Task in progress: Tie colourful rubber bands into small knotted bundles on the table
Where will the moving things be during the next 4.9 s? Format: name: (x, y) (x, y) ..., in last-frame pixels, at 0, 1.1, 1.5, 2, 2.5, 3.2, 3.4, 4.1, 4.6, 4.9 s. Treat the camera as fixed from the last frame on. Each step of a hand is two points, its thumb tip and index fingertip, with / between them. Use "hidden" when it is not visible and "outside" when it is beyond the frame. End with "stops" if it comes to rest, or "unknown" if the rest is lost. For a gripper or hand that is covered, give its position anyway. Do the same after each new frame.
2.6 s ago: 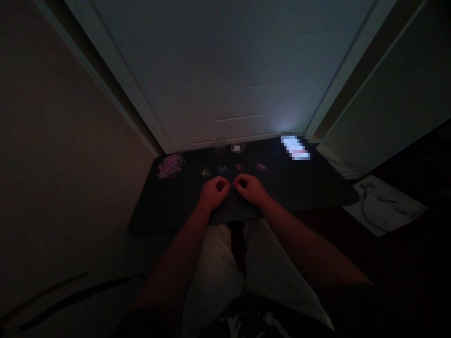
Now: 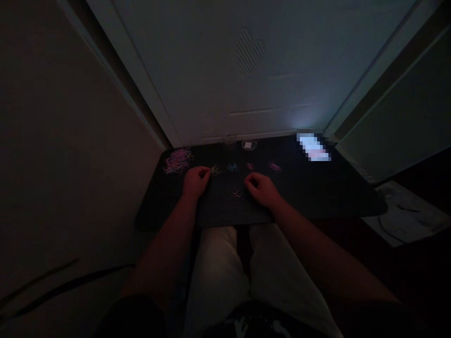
left hand: (209, 172)/(210, 171) (206, 177)/(209, 172) (228, 186)/(232, 182) (236, 189)/(237, 187) stops

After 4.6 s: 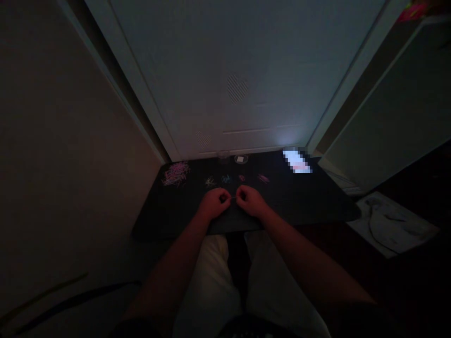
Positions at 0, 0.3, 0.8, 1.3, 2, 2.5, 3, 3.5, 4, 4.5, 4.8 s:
light green rubber band: (233, 196) (233, 196) (227, 191) (228, 191) (224, 189) hidden hidden hidden hidden hidden hidden
left hand: (229, 200)/(230, 200) (227, 199)/(228, 199) (223, 193)/(223, 193) (226, 195)/(227, 194) (223, 191)/(223, 191) (219, 187)/(218, 188) (220, 188)/(218, 187) (220, 188)/(218, 188) (214, 184)/(218, 189) (219, 186)/(220, 187) (220, 187)/(218, 188)

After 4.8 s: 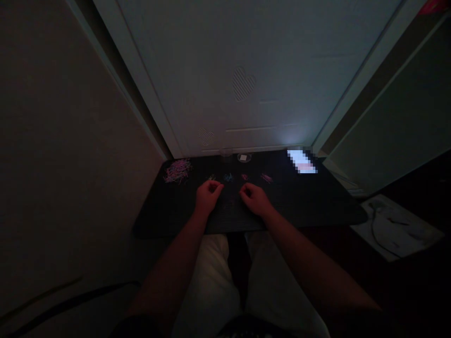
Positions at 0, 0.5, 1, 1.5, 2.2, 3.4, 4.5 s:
left hand: (223, 186)/(221, 186) (225, 186)/(223, 188) (227, 190)/(227, 184) (227, 189)/(227, 186) (232, 193)/(233, 196) (229, 191)/(229, 190) (232, 196)/(232, 197)

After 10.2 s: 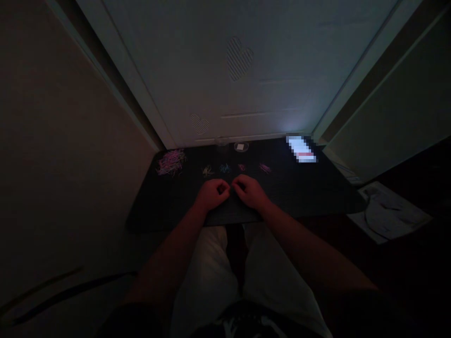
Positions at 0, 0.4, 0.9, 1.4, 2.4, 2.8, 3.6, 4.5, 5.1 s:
yellow rubber band: (232, 186) (232, 186) (231, 187) (232, 188) (231, 185) (208, 172) (206, 174) hidden hidden
left hand: (227, 192)/(228, 191) (231, 191)/(230, 189) (227, 189)/(229, 189) (229, 194)/(230, 193) (229, 186)/(230, 189) (207, 173)/(208, 174) (203, 178)/(201, 173) (229, 191)/(231, 186) (227, 188)/(228, 188)
right hand: (234, 186)/(232, 187) (234, 187)/(233, 188) (235, 189)/(233, 189) (236, 190)/(233, 190) (235, 185)/(234, 187) (239, 186)/(237, 185) (244, 195)/(237, 190) (238, 185)/(237, 187) (232, 185)/(229, 185)

